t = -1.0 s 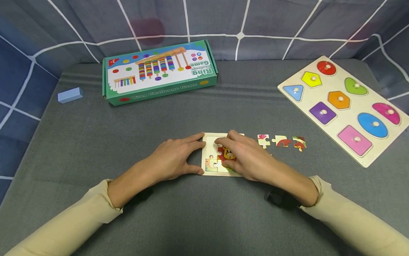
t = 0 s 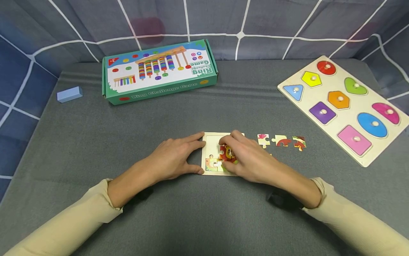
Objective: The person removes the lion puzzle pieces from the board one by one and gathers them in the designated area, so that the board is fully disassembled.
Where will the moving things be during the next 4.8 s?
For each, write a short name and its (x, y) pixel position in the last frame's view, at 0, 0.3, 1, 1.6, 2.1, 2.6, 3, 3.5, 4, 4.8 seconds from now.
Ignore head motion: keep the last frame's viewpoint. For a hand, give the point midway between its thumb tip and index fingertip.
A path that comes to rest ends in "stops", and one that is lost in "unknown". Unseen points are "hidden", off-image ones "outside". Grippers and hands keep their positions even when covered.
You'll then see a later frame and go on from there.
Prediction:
jigsaw piece with red mane and lion ear: (226, 153) (232, 152) (252, 151) (270, 155) (284, 159) (287, 161) stops
right hand: (220, 155) (225, 155) (244, 151) (263, 158) (277, 162) (281, 163) (281, 164) (283, 164) (261, 159) (231, 162)

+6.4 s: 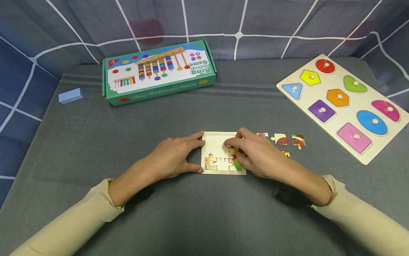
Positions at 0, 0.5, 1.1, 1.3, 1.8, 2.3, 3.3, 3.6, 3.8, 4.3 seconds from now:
jigsaw piece with yellow lion face: (234, 151) (242, 150) (264, 152) (274, 153) (293, 157) (310, 161) (304, 163) (303, 161) (303, 161) hidden
right hand: (231, 151) (241, 151) (262, 153) (273, 154) (292, 161) (307, 163) (303, 166) (302, 165) (303, 164) (283, 167)

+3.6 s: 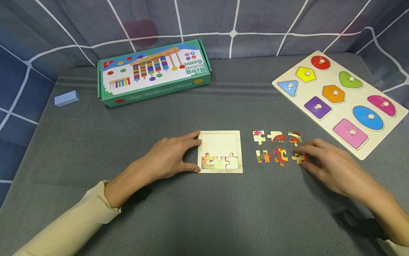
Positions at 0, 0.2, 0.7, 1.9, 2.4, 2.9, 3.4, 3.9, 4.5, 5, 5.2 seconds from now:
orange and green corner jigsaw piece: (208, 162) (208, 162) (208, 162) (208, 162) (207, 161) (208, 162) (208, 161) (211, 164) (213, 163) (227, 160) (231, 162)
right hand: (299, 162) (299, 161) (279, 164) (205, 166) (204, 166) (205, 166) (204, 165) (205, 169) (206, 167) (219, 162) (226, 166)

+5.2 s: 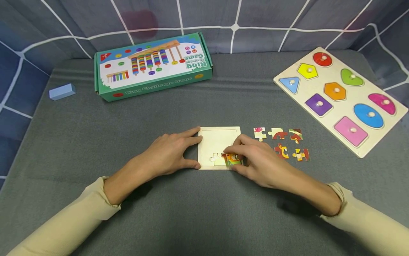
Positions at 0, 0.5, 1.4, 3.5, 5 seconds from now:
orange and green corner jigsaw piece: (232, 159) (247, 161) (266, 169) (267, 173) hidden
right hand: (227, 163) (241, 165) (260, 172) (261, 177) (214, 163)

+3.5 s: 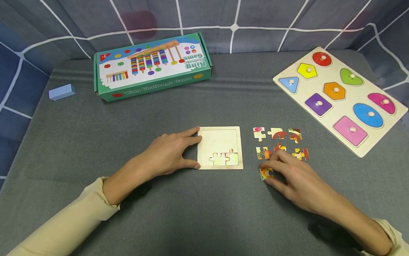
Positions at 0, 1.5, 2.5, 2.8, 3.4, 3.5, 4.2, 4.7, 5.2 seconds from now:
jigsaw edge piece with lion body and grass: (219, 159) (220, 160) (220, 160) (219, 160) (220, 162) (221, 161) (234, 158) (242, 159) (257, 162)
right hand: (261, 177) (213, 163) (214, 164) (213, 164) (214, 164) (215, 164) (228, 161) (237, 161) (251, 166)

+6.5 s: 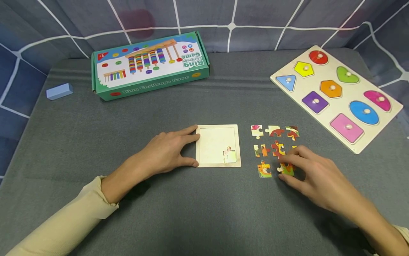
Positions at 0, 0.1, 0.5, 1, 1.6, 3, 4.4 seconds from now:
green corner jigsaw piece: (229, 156) (229, 156) (229, 156) (229, 156) (229, 156) (230, 156) (238, 151)
right hand: (279, 174) (279, 176) (276, 177) (276, 177) (276, 176) (222, 162) (231, 155)

